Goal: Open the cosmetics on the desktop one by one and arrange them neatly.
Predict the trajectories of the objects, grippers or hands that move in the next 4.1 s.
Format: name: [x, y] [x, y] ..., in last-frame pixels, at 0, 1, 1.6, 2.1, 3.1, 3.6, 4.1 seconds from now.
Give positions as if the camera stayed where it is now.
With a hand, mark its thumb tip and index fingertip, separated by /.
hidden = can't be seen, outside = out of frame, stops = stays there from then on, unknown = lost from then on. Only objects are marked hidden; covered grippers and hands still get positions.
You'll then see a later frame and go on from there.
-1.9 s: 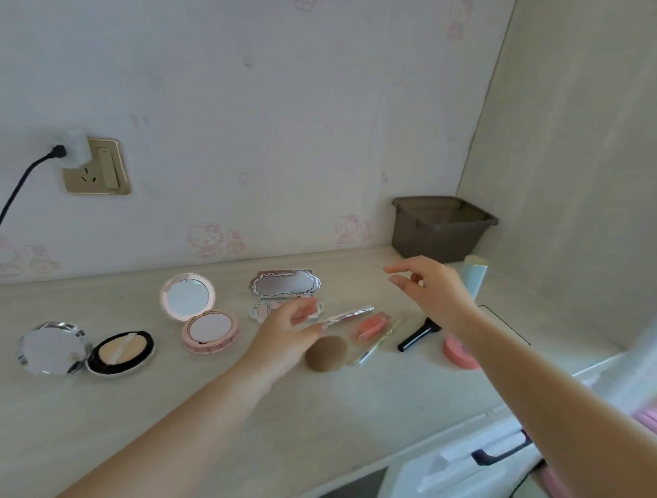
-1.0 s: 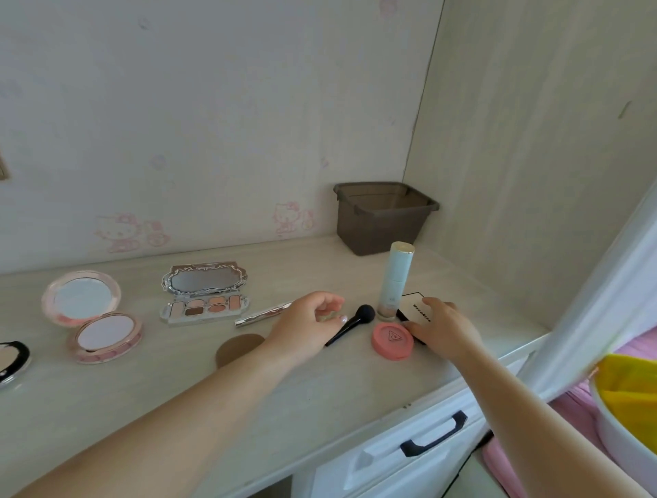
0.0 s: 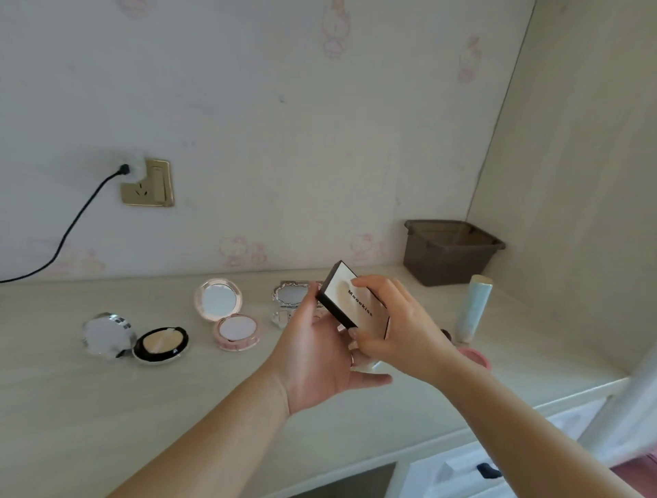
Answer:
black square contour compact: [352, 301] [245, 301] [299, 288] [330, 281] [366, 280] [367, 288] [376, 300]
left hand: [329, 282]/[385, 306] [226, 281]/[278, 283] [277, 286]/[309, 286] [322, 273]/[336, 263] [355, 283]/[362, 277] [349, 284]/[358, 272] [355, 287]/[354, 276]
right hand: [351, 334]/[349, 283] [248, 326]/[244, 285] [328, 240]/[317, 236] [339, 234]/[328, 231] [364, 311]/[389, 267] [364, 315]/[389, 272] [369, 323]/[400, 285]

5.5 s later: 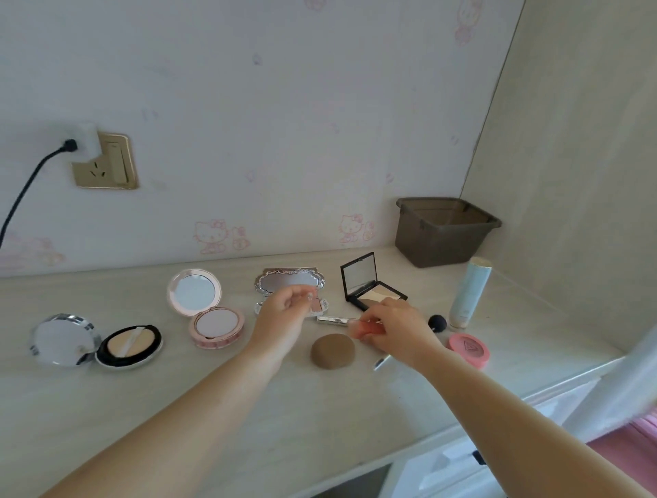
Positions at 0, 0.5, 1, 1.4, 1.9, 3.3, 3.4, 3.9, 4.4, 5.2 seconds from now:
coral lip gloss bottle: [359, 329] [302, 303] [241, 336] [232, 348] [212, 355] [61, 383] [53, 388] [56, 396] stops
coral lip gloss applicator cap: [377, 329] [309, 283] [251, 320] [248, 337] [234, 340] [132, 365] [126, 371] [92, 390] [100, 388] [99, 385]
left hand: [309, 294]/[318, 290] [311, 317]/[308, 306] [254, 334]/[252, 336] [244, 347]/[246, 341] [219, 356]/[225, 345] [72, 394]/[72, 384] [63, 402]/[64, 388] [63, 410]/[68, 390] [66, 410]/[61, 364] [280, 334]/[286, 333]
right hand: [361, 332]/[359, 319] [303, 306]/[304, 290] [248, 314]/[257, 314] [237, 328]/[262, 344] [231, 344]/[233, 333] [139, 382]/[141, 327] [133, 387]/[135, 333] [116, 399]/[93, 353] [110, 402]/[113, 349] [345, 316]/[339, 301]

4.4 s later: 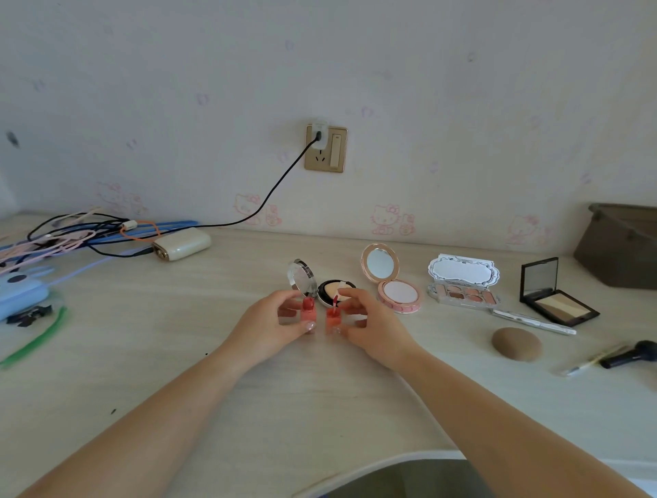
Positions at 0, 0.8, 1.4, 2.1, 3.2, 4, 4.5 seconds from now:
silver makeup pen: [534, 322] [534, 322] [533, 318] [509, 305] [418, 316] [396, 327] [371, 336]
left hand: [312, 326]/[306, 294] [483, 312]/[489, 312] [515, 312]/[519, 309] [503, 307]/[495, 299] [408, 315]/[407, 329] [383, 338]/[390, 334] [364, 352]/[358, 351]
right hand: [336, 330]/[336, 292] [545, 312]/[536, 297] [540, 318]/[539, 318] [518, 292]/[513, 325] [421, 296]/[430, 323] [418, 318]/[417, 309] [395, 324]/[386, 315]

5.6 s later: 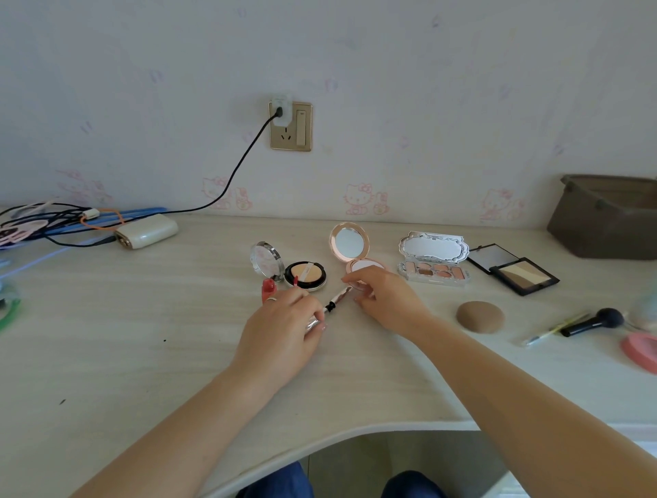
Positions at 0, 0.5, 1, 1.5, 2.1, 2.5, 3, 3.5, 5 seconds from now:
thin yellow makeup brush: [555, 330] [555, 330] [555, 330] [585, 326] [531, 268] [460, 251] [429, 249] [453, 259] [373, 331]
left hand: [318, 328]/[317, 324] [444, 304]/[436, 304] [543, 328]/[533, 315] [552, 319]/[532, 314] [518, 274]/[493, 275] [416, 272]/[424, 273] [398, 272]/[396, 281] [360, 291]/[379, 284] [368, 315]/[380, 280]
right hand: [359, 295]/[343, 277] [468, 300]/[456, 280] [575, 330]/[563, 306] [564, 335]/[547, 312] [501, 281]/[508, 271] [444, 261]/[435, 260] [409, 263]/[402, 258] [441, 264]/[439, 257] [386, 321]/[373, 303]

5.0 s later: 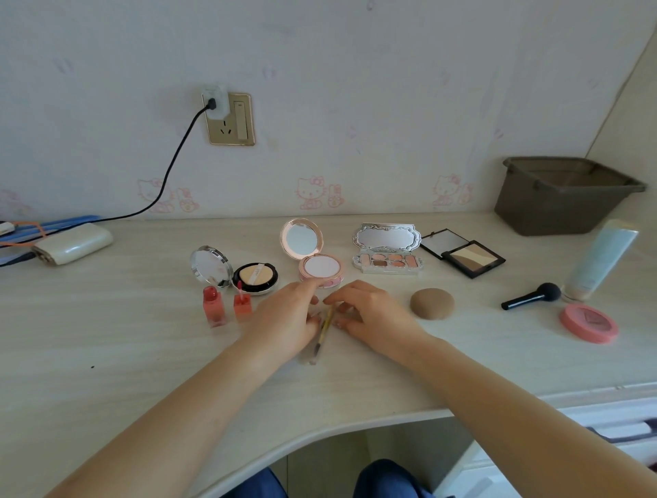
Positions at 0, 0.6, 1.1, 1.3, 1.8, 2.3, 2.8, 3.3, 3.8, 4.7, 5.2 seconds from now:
thin yellow makeup brush: [324, 331] [331, 323] [337, 317] stops
black powder brush: [533, 297] [533, 297] [545, 296] [545, 295] [498, 253] [381, 285] [380, 295] [383, 302] stops
brown makeup puff: [432, 303] [432, 303] [432, 303] [432, 303] [432, 303] [432, 303] [432, 303] [432, 303] [444, 303] [451, 298] [455, 296]
left hand: [321, 313]/[331, 277] [425, 286]/[440, 266] [533, 301]/[532, 283] [526, 296]/[526, 284] [488, 273]/[490, 270] [385, 303]/[392, 287] [385, 310]/[395, 306] [400, 292]/[396, 274] [436, 308]/[431, 291] [505, 285]/[512, 282] [540, 295]/[546, 291]
right hand: [339, 318]/[326, 300] [451, 299]/[438, 279] [555, 305]/[542, 289] [554, 304]/[539, 289] [498, 283]/[488, 261] [402, 298]/[378, 278] [405, 301]/[380, 292] [425, 294]/[416, 273] [436, 318]/[437, 275] [547, 314]/[557, 289] [564, 323]/[579, 296]

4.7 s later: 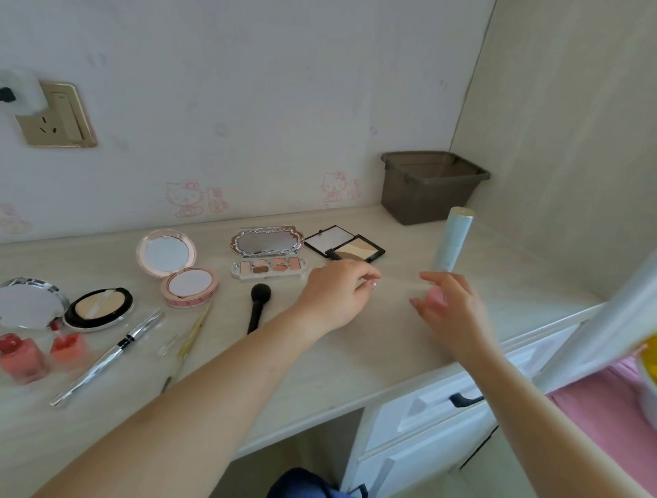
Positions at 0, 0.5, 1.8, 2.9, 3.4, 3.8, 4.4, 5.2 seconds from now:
round pink blush compact: [435, 298] [443, 300] [383, 281] [392, 279] [382, 271] [386, 280] [385, 284] [375, 267]
left hand: [371, 279]/[380, 275] [401, 285]/[408, 280] [381, 271]/[397, 263] [374, 279]/[387, 264] [374, 284]/[381, 270] [376, 288]/[384, 270] [376, 297]/[394, 275] [451, 257]/[427, 229]
right hand: [413, 300]/[420, 276] [429, 306]/[440, 278] [372, 299]/[373, 252] [417, 237]/[402, 251] [376, 276]/[404, 236] [377, 300]/[403, 251] [379, 302]/[400, 258] [462, 233]/[481, 212]

